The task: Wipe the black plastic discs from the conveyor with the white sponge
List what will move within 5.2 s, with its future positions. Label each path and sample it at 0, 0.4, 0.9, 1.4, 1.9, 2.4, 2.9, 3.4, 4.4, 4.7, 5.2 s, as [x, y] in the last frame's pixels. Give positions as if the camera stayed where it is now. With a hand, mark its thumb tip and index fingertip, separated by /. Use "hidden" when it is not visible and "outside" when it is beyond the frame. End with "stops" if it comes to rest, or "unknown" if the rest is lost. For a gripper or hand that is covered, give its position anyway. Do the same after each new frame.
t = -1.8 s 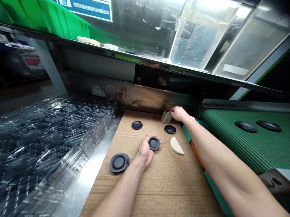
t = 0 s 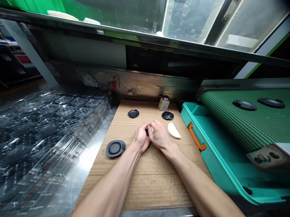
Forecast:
black plastic disc: [147, 131] [148, 131] [149, 131] [149, 128] [149, 128] [151, 131] [153, 131] [151, 130] [152, 130] [149, 131] [147, 126]
twisted white cloth: [150, 128] [150, 127] [150, 123] [167, 122] [166, 124] [154, 128] [155, 128] [166, 123] [154, 127] [159, 134] [167, 147]
left hand: [148, 124]/[151, 123] [148, 124]/[151, 125] [149, 123]/[153, 122] [144, 123]/[151, 122] [144, 123]/[149, 122] [151, 123]/[154, 123] [152, 123]/[154, 124] [148, 123]/[153, 124] [148, 123]/[154, 124] [148, 122]/[154, 123] [141, 120]/[148, 119]
right hand: [149, 129]/[147, 130] [149, 129]/[147, 130] [152, 124]/[150, 125] [167, 121]/[164, 121] [165, 123]/[164, 125] [156, 129]/[155, 130] [157, 130]/[155, 130] [166, 122]/[163, 123] [152, 129]/[151, 131] [153, 125]/[152, 127] [168, 128]/[169, 123]

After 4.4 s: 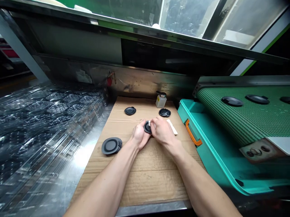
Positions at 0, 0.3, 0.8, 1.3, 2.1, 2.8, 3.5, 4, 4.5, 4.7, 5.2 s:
black plastic disc: [148, 127] [145, 128] [142, 123] [141, 124] [148, 121] [154, 125] [130, 109] [134, 111] stops
black plastic disc: [232, 101] [232, 101] [232, 101] [232, 101] [232, 101] [232, 101] [232, 101] [232, 101] [203, 103] [157, 124] [138, 127]
white half-round sponge: [173, 128] [173, 128] [168, 124] [147, 119] [162, 124] [162, 125] [162, 124] [163, 123] [162, 124] [162, 124] [146, 125]
twisted white cloth: [150, 124] [155, 131] [163, 145] stops
left hand: [145, 120]/[150, 121] [144, 119]/[150, 120] [137, 117]/[144, 116] [141, 118]/[148, 116] [157, 122]/[147, 109] [164, 128]/[149, 109] [135, 103]/[132, 105] [203, 92]/[201, 87] [209, 104]/[204, 100] [161, 123]/[159, 117] [140, 118]/[142, 119]
right hand: [148, 126]/[147, 128] [149, 122]/[148, 124] [164, 125]/[165, 120] [146, 126]/[143, 120] [160, 128]/[162, 124] [161, 129]/[162, 124] [161, 127]/[162, 125] [162, 126]/[163, 122] [163, 126]/[163, 122] [162, 126]/[163, 123] [148, 129]/[147, 122]

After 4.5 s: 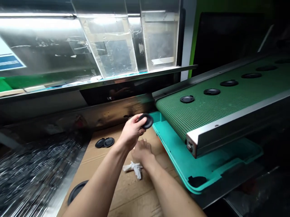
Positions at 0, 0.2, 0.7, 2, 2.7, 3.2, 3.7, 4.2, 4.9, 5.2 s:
black plastic disc: [145, 121] [122, 152] [108, 161] [116, 158] [114, 156] [115, 158] [115, 157] [115, 156] [113, 159] [116, 157]
white half-round sponge: [133, 147] [133, 147] [105, 160] [133, 154] stops
twisted white cloth: [134, 168] [134, 168] [134, 168] [128, 118] [110, 157] [111, 159] [111, 160] [112, 152] [113, 150] [114, 149]
left hand: [148, 121]/[147, 117] [123, 150]/[123, 143] [105, 152]/[108, 152] [107, 153]/[114, 149] [108, 153]/[113, 147] [110, 153]/[115, 148] [111, 154]/[115, 148] [110, 153]/[114, 149] [110, 153]/[115, 150] [111, 153]/[117, 148]
right hand: [134, 149]/[136, 144] [134, 150]/[136, 145] [110, 162]/[111, 154] [131, 117]/[130, 116] [112, 153]/[110, 151] [114, 160]/[113, 160] [113, 161]/[112, 162] [115, 157]/[114, 158] [112, 159]/[110, 159] [116, 152]/[116, 151]

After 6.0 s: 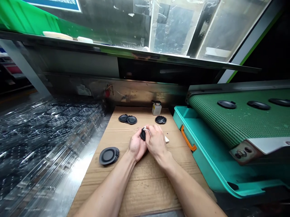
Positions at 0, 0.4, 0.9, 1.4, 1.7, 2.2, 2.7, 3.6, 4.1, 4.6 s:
black plastic disc: [143, 134] [144, 134] [141, 134] [141, 133] [139, 133] [142, 131] [137, 131] [139, 131] stops
white half-round sponge: [166, 139] [166, 139] [166, 139] [166, 139] [166, 139] [166, 139] [163, 135] [158, 129] [145, 130] [141, 132]
twisted white cloth: [145, 128] [148, 132] [142, 129] [150, 130] [142, 134] [144, 135] [150, 134] [173, 154] stops
left hand: [142, 128]/[148, 125] [139, 128]/[145, 125] [139, 129]/[144, 127] [137, 128]/[143, 125] [136, 127]/[141, 124] [137, 128]/[143, 124] [132, 128]/[137, 124] [135, 128]/[139, 123] [138, 127]/[145, 123] [138, 126]/[146, 123]
right hand: [147, 131]/[145, 130] [149, 134]/[147, 135] [144, 132]/[142, 133] [150, 131]/[148, 131] [145, 134]/[143, 135] [143, 137]/[140, 137] [149, 135]/[148, 136] [157, 132]/[158, 126] [145, 131]/[147, 128] [141, 132]/[147, 126]

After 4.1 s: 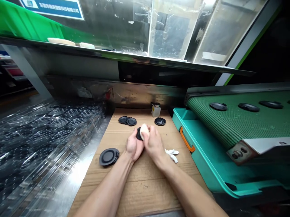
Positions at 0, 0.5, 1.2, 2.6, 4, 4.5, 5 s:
white half-round sponge: [144, 131] [140, 133] [143, 130] [147, 141] [168, 140] stops
twisted white cloth: [172, 154] [172, 154] [172, 154] hidden [159, 153] [142, 134] [142, 138]
right hand: [145, 132]/[147, 129] [141, 133]/[147, 127] [143, 131]/[149, 122] [148, 135]/[146, 134] [160, 153]/[160, 155] [145, 137]/[143, 138] [146, 138]/[144, 140]

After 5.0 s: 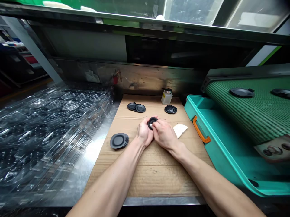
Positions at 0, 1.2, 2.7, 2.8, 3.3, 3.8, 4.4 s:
white half-round sponge: [180, 130] [180, 130] [157, 118] [161, 114] [162, 119] [156, 124] [174, 115]
twisted white cloth: [151, 125] [153, 121] hidden [178, 150] stops
left hand: [152, 118]/[157, 116] [152, 118]/[158, 116] [151, 116]/[158, 112] [150, 116]/[157, 111] [150, 117]/[156, 112] [152, 116]/[157, 113] [144, 116]/[153, 114]
right hand: [156, 125]/[153, 127] [154, 125]/[152, 126] [157, 125]/[154, 116] [161, 121]/[159, 113] [162, 120]/[164, 112] [158, 121]/[159, 116] [174, 115]/[175, 112]

